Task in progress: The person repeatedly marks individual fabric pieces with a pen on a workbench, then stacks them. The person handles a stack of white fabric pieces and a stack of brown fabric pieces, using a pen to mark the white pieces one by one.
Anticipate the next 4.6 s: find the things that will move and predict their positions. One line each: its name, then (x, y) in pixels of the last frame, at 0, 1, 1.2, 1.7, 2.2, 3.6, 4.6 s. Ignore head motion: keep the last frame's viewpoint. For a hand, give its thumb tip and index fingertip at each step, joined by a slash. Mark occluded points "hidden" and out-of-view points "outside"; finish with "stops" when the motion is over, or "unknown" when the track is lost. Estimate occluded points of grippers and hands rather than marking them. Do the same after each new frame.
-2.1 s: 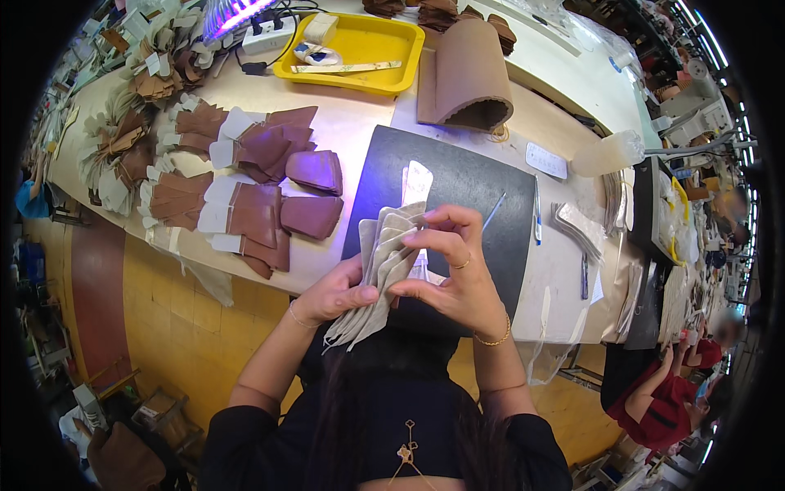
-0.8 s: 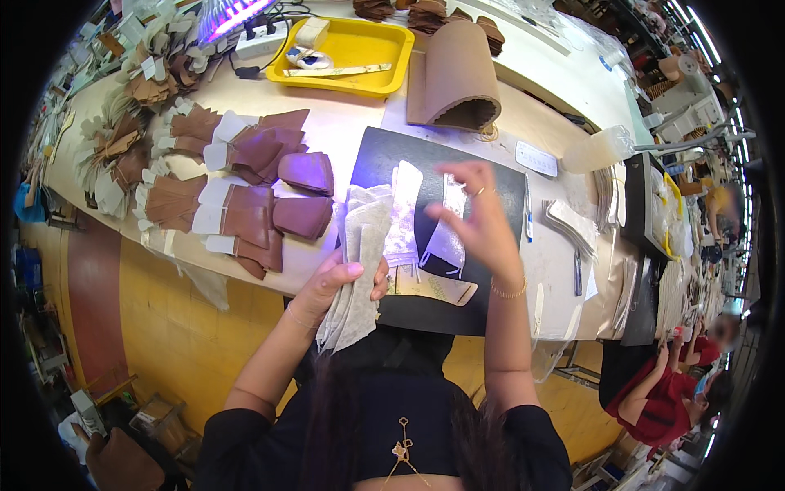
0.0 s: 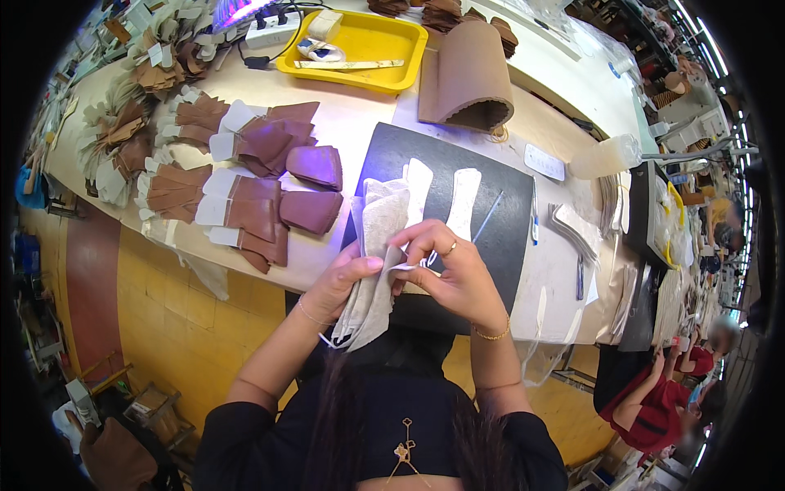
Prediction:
stack of white fabric pieces: (372, 260) (359, 266) (366, 270) (364, 260) (374, 270) (356, 278) (340, 265)
left hand: (377, 260)/(400, 245) (375, 302)/(385, 251) (383, 308)/(390, 249) (361, 248)/(387, 264) (365, 249)/(396, 268) (333, 244)/(383, 256) (320, 240)/(364, 261)
right hand: (401, 270)/(413, 262) (393, 281)/(387, 238) (391, 279)/(387, 241) (467, 312)/(475, 293) (434, 218)/(446, 180) (363, 253)/(371, 219) (411, 204)/(427, 153)

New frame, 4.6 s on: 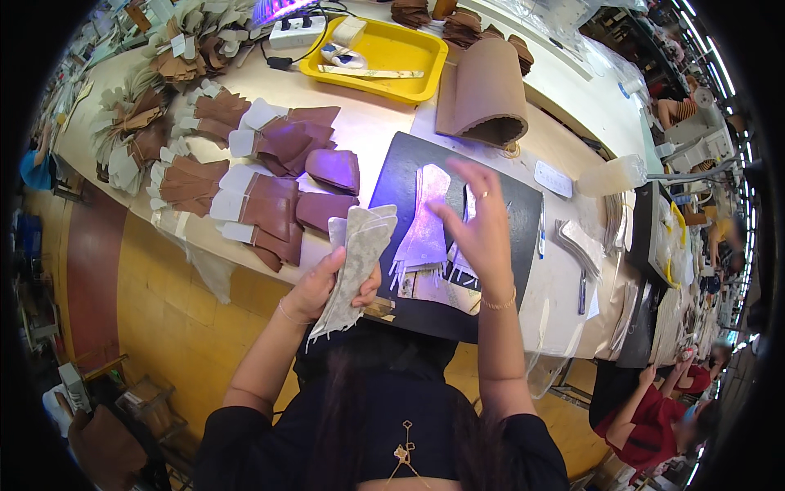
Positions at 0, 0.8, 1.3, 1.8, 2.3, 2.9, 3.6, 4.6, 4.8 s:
stack of white fabric pieces: (355, 268) (367, 261) (380, 272) (366, 263) (384, 276) (352, 255) (375, 275) (383, 289) (391, 277)
left hand: (337, 242)/(378, 265) (354, 225)/(400, 222) (381, 258)/(412, 246) (366, 229)/(407, 223) (369, 242)/(402, 245) (339, 221)/(380, 216) (376, 235)/(410, 228) (399, 248)/(424, 262) (414, 245)/(422, 248)
right hand: (427, 212)/(445, 164) (517, 286)/(532, 271) (430, 250)/(442, 208) (500, 296)/(514, 284) (393, 263)/(405, 248) (436, 179)/(442, 159) (464, 309)/(481, 291) (542, 321)/(541, 299) (601, 272)/(589, 255)

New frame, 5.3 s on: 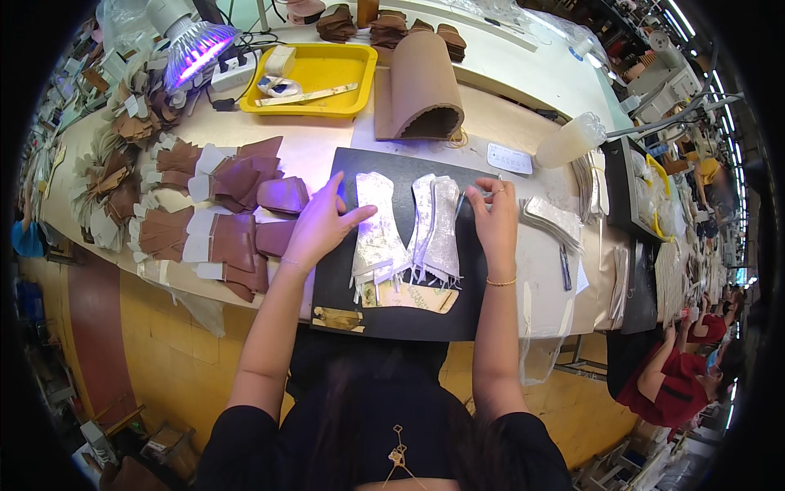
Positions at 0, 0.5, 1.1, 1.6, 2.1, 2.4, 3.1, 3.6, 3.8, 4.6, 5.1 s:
stack of white fabric pieces: (378, 231) (386, 227) (388, 216) (361, 187) (365, 180) (376, 186) (401, 192) (398, 200) (398, 200) (399, 194) (408, 198)
small stack of white fabric pieces: (435, 227) (435, 227) (435, 227) (431, 234) (442, 230) (447, 217) (405, 252) (400, 247) (403, 249) (399, 208) hidden
thin blue marking pen: (460, 205) (488, 211) (521, 218) (484, 219) (451, 220) (480, 226) (460, 252) (444, 252) (452, 250) (453, 197) (435, 204)
left hand: (373, 210)/(344, 180) (395, 223)/(364, 201) (401, 206)/(383, 192) (371, 200)/(362, 175) (370, 197)/(356, 182) (374, 202)/(366, 181) (385, 216)/(385, 192) (384, 276)/(406, 230) (372, 268)/(389, 237) (381, 196)/(360, 168) (389, 224)/(391, 190)
right hand: (464, 192)/(478, 182) (467, 195)/(474, 198) (514, 196)/(504, 185) (435, 217)/(411, 206) (454, 217)/(439, 209) (464, 235)/(464, 219) (442, 266)/(441, 245) (428, 263)/(426, 234) (430, 263)/(432, 230) (430, 197)/(437, 177) (421, 225)/(419, 183)

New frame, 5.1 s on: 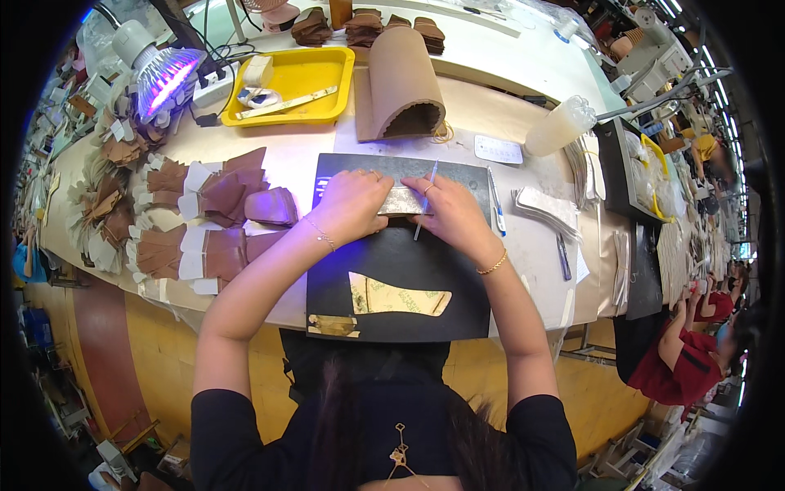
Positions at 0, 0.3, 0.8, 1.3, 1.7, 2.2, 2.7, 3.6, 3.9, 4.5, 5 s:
stack of white fabric pieces: (395, 199) (389, 201) (386, 234) (380, 258) stops
thin blue marking pen: (424, 201) (453, 230) (449, 311) (407, 264) (491, 280) (475, 276) (472, 275) (472, 294) (471, 267) (468, 265) (458, 264)
yellow cardboard template: (399, 297) (399, 297) (401, 317) (364, 260) (380, 255) (388, 257) (389, 256) (389, 258) (391, 264) (367, 185) (387, 255)
white fabric piece: hidden hidden hidden hidden hidden hidden hidden hidden (383, 264) (367, 192) (355, 192)
left hand: (378, 226)/(379, 191) (382, 221)/(387, 192) (380, 254)/(385, 221) (332, 245)/(328, 216) (390, 272)/(388, 255) (393, 275)/(395, 260) (394, 272)/(396, 259) (394, 275)/(398, 261) (396, 276)/(401, 266) (373, 198)/(375, 183) (390, 269)/(394, 258)
right hand: (411, 225)/(406, 182) (418, 248)/(427, 214) (432, 319)/(442, 308) (394, 265)/(401, 249) (476, 257)/(465, 246) (461, 251)/(449, 245) (455, 255)/(449, 247) (447, 264)/(450, 265) (451, 246)/(452, 239) (456, 251)/(451, 233) (449, 252)/(440, 236)

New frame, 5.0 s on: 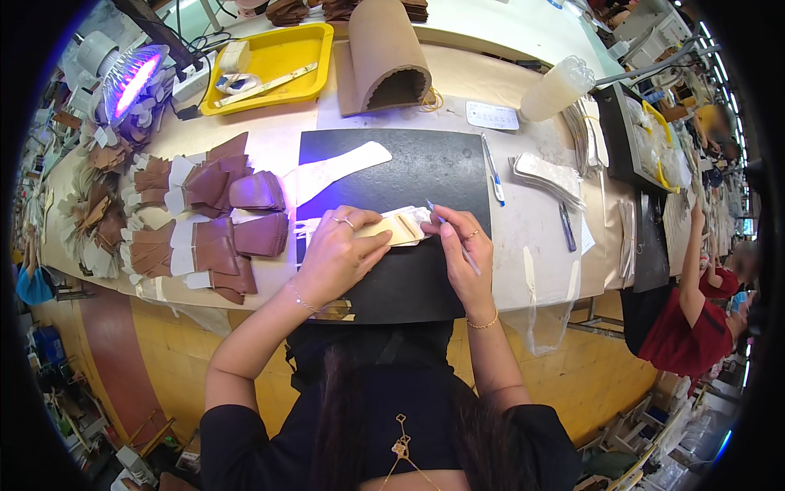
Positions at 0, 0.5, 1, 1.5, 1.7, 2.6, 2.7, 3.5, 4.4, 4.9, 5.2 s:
thin blue marking pen: (454, 238) (447, 248) (457, 249) (469, 244) (451, 245) (435, 233) (440, 231) (467, 233) (433, 246) (449, 234) (449, 236)
yellow cardboard template: (378, 232) (375, 233) (378, 231) (371, 218) (363, 203) (333, 138) (343, 148) (370, 231) (370, 231) (361, 222) (335, 160)
white fabric piece: hidden hidden hidden (371, 222) (365, 213) (334, 144) (343, 159) (337, 166) stops
white fabric piece: hidden hidden hidden hidden hidden hidden hidden hidden (365, 230) (363, 224) (336, 163)
left hand: (382, 247)/(386, 235) (387, 247)/(391, 234) (390, 245)/(392, 233) (375, 233)/(373, 211) (367, 220)/(363, 196) (335, 160)/(328, 137) (350, 160)/(346, 141) (373, 245)/(378, 230) (379, 246)/(381, 232) (368, 235)/(366, 204) (340, 179)/(335, 150)
right hand: (444, 225)/(433, 209) (430, 228)/(426, 229) (429, 232)/(437, 244) (452, 228)/(447, 225) (433, 234)/(430, 222) (409, 230)/(418, 217) (416, 228)/(426, 214) (451, 226)/(452, 206) (409, 238)/(414, 237) (426, 224)/(425, 218) (426, 224)/(425, 218)

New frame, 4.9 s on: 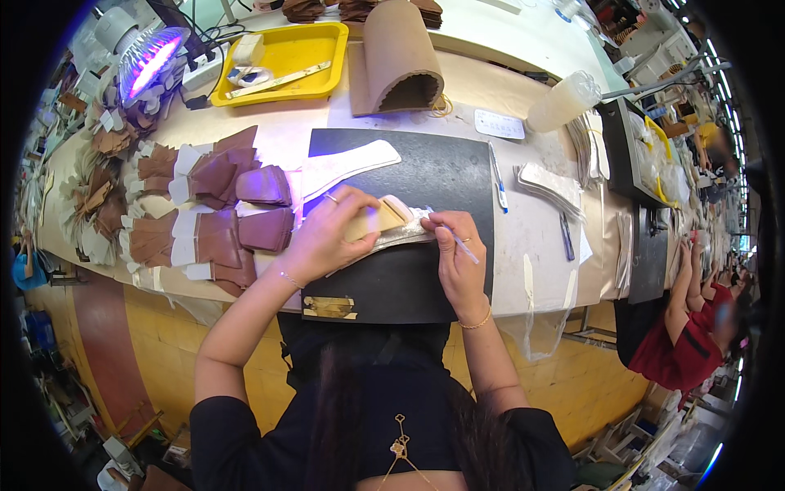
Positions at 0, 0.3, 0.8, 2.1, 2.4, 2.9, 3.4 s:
thin blue marking pen: (454, 237) (454, 240) (471, 232) (450, 230) (458, 230) (470, 232) (471, 233)
yellow cardboard template: (368, 221) (346, 158) (380, 227) (383, 228) (381, 226) (343, 158) (389, 228)
white fabric piece: (369, 223) (345, 162) (342, 163) (342, 163) (342, 163) hidden hidden
white fabric piece: hidden hidden hidden (373, 229) (376, 228) (341, 159) (326, 156)
left hand: (374, 234)/(374, 204) (349, 178)/(346, 149) (379, 241)/(383, 226) (393, 242)/(394, 230) (388, 238)/(388, 215) (351, 167)/(351, 149) (398, 244)/(401, 231)
right hand: (432, 226)/(431, 220) (432, 226)/(431, 220) (459, 220)/(446, 213) (434, 223)/(431, 226) (440, 219)/(436, 221) (460, 221)/(449, 219) (467, 224)/(450, 220)

